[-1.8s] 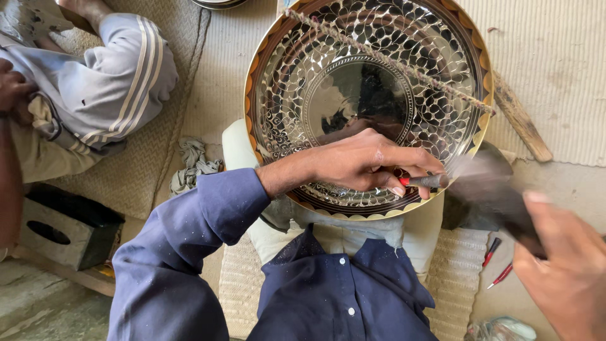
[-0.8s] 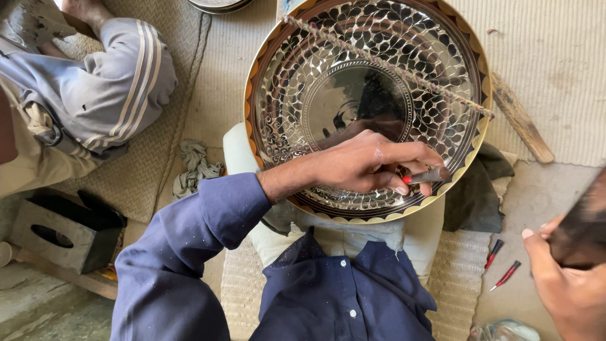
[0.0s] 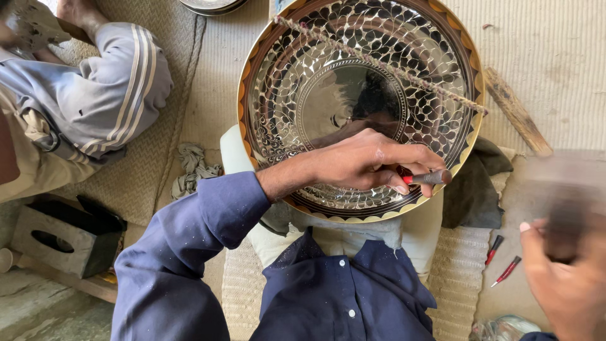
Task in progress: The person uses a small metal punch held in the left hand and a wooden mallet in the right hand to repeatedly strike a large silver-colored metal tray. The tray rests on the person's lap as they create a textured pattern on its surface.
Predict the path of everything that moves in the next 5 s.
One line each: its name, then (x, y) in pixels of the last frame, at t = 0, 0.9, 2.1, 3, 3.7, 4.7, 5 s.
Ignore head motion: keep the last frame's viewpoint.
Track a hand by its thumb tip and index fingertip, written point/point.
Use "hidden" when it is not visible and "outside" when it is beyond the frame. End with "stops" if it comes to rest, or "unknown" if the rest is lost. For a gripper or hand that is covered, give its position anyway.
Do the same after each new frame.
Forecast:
small metal punch with red band: (426, 178) (427, 171) (426, 172) (424, 171) (414, 196) (417, 187) (417, 186)
dark wooden mallet: (565, 208) (519, 188) (500, 187) (511, 195) (547, 281) (520, 205) (521, 203)
left hand: (406, 189)/(447, 165) (411, 190)/(446, 155) (413, 189)/(446, 156) (411, 189)/(442, 157) (392, 204)/(436, 192) (399, 199)/(438, 174) (400, 201)/(437, 176)
right hand: (529, 238)/(549, 236) (522, 223)/(564, 194) (532, 226)/(540, 185) (491, 226)/(542, 190) (499, 259)/(560, 258) (495, 236)/(537, 207) (505, 237)/(529, 200)

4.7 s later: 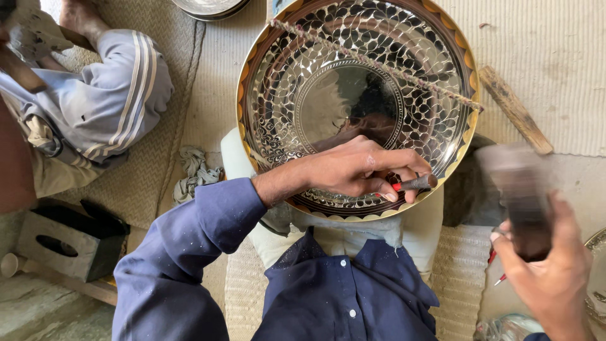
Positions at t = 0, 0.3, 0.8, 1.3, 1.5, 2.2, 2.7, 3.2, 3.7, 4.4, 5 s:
small metal punch with red band: (414, 184) (414, 183) (412, 185) (413, 186) (414, 187) (406, 166) (409, 169) (404, 158) stops
dark wooden mallet: (519, 201) (520, 198) (503, 199) (549, 195) (558, 195) (485, 186) (555, 218) (513, 159) (466, 157) (525, 117) (498, 143)
left hand: (397, 197)/(434, 171) (398, 199)/(433, 172) (396, 198)/(434, 174) (387, 191)/(434, 175) (386, 190)/(433, 176) (399, 187)/(423, 149) (396, 188)/(422, 151) (398, 181)/(415, 140) (397, 181)/(408, 139) (397, 178)/(410, 141) (397, 179)/(416, 144)
right hand: (494, 233)/(536, 202) (506, 233)/(529, 196) (508, 237)/(546, 191) (506, 231)/(541, 201) (505, 230)/(548, 194) (440, 213)/(485, 187) (515, 217)/(526, 209) (513, 207)/(544, 170) (506, 190)/(496, 135) (501, 189)/(519, 124) (502, 195)/(535, 128)

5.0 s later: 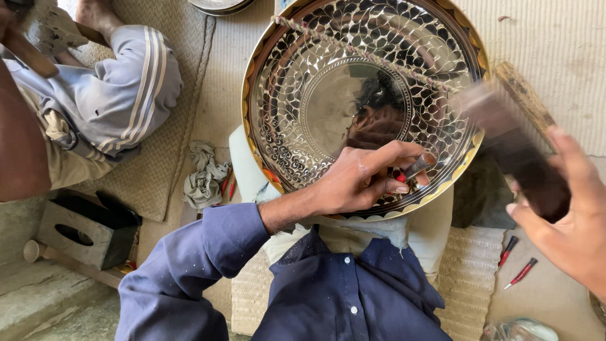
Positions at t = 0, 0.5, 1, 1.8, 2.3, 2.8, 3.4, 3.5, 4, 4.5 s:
small metal punch with red band: (414, 170) (413, 169) (379, 128) (387, 140) (395, 150) (392, 151) (395, 154) (398, 148) (395, 155) (398, 150)
dark wooden mallet: (516, 152) (512, 151) (555, 197) (548, 197) (506, 155) (469, 143) (469, 146) (524, 117) (470, 145) (505, 125)
left hand: (403, 188)/(424, 153) (400, 186)/(426, 152) (381, 146)/(390, 113) (389, 161)/(384, 121) (393, 166)/(399, 127) (393, 166)/(394, 132) (397, 166)/(407, 132) stops
right hand: (517, 207)/(558, 138) (518, 198)/(538, 146) (484, 214)/(548, 189) (472, 228)/(504, 227) (511, 199)/(558, 150) (530, 193)/(526, 146) (534, 183)/(502, 121) (532, 180)/(547, 112) (537, 188)/(509, 126) (554, 169)/(552, 104)

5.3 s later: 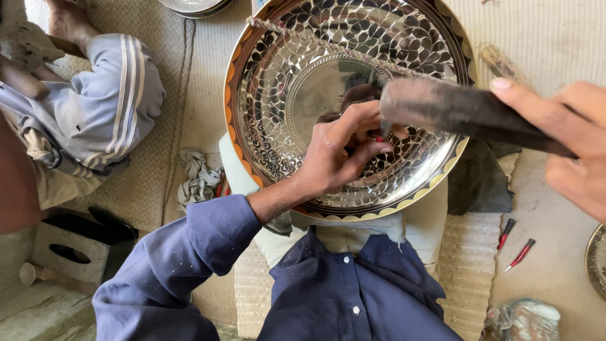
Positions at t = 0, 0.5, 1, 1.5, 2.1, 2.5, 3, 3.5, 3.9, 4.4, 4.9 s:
small metal punch with red band: (383, 130) (393, 130) (415, 192) (418, 197) (415, 184) (414, 181) (416, 179) (417, 179) (415, 182) (415, 182) (409, 164)
dark wooden mallet: (469, 113) (515, 154) (551, 234) (588, 227) (519, 196) (513, 185) (594, 168) (568, 171) (594, 159) (498, 183) (498, 167)
left hand: (386, 147)/(391, 104) (394, 156)/(400, 110) (396, 211)/(437, 178) (395, 212)/(441, 185) (397, 200)/(434, 167) (398, 194)/(432, 164) (396, 193)/(433, 164) (394, 193)/(435, 167) (396, 196)/(437, 171) (402, 196)/(426, 174) (406, 190)/(426, 144)
right hand: (534, 145)/(512, 86) (456, 190)/(485, 169) (487, 254)/(545, 233) (521, 254)/(557, 243) (539, 250)/(569, 215) (547, 230)/(564, 196) (543, 217)/(552, 208) (551, 223)/(570, 190) (552, 222)/(571, 206) (529, 219)/(559, 191) (442, 203)/(492, 176)

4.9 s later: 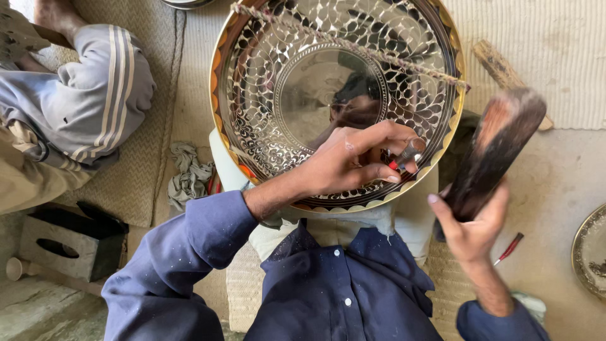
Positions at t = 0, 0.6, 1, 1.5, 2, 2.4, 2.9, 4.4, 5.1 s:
small metal punch with red band: (404, 156) (404, 147) (406, 146) (403, 148) (404, 147) (406, 148) (407, 150) (399, 139) (397, 141)
dark wooden mallet: (490, 161) (527, 124) (536, 103) (471, 135) (531, 104) (513, 116) (481, 137) (522, 97) (473, 128)
left hand: (402, 182)/(422, 136) (397, 172)/(417, 128) (398, 170)/(415, 127) (397, 168)/(407, 130) (399, 167)/(413, 131) (400, 170)/(416, 128) (393, 169)/(411, 129) (396, 160)/(403, 120) (397, 160)/(402, 119)
right hand: (436, 197)/(484, 170) (525, 192)/(534, 170) (514, 183)/(535, 120) (525, 183)/(520, 117) (531, 174)/(548, 109) (530, 165)/(537, 122) (525, 170)/(541, 101) (526, 164)/(522, 145) (527, 166)/(528, 100)

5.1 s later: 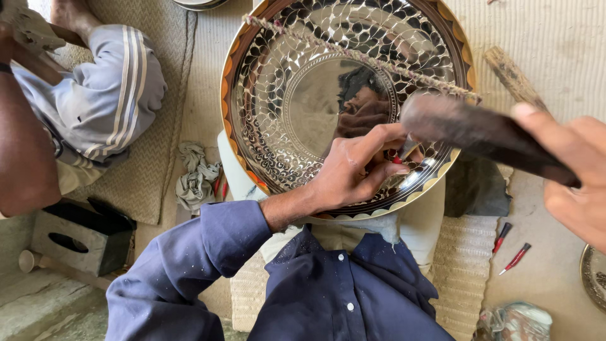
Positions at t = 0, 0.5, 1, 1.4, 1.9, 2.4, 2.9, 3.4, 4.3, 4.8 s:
small metal punch with red band: (405, 150) (408, 149) (368, 125) (351, 158) (354, 158) (356, 162) (357, 167) (354, 162) stops
dark wooden mallet: (485, 135) (536, 109) (545, 139) (512, 182) (467, 142) (469, 72) (420, 145) (428, 125) (427, 118) (452, 89)
left hand: (404, 168)/(412, 129) (403, 168)/(414, 129) (380, 144)/(368, 104) (371, 174)/(345, 136) (368, 177)/(353, 140) (367, 179)/(354, 145) stops
right hand: (540, 176)/(544, 109) (546, 168)/(552, 102) (496, 187)/(544, 148) (456, 213)/(490, 196) (480, 196)/(507, 130) (491, 161)/(503, 66) (513, 173)/(447, 117) (493, 162)/(443, 97) (506, 167)/(444, 114) (509, 146)/(466, 87)

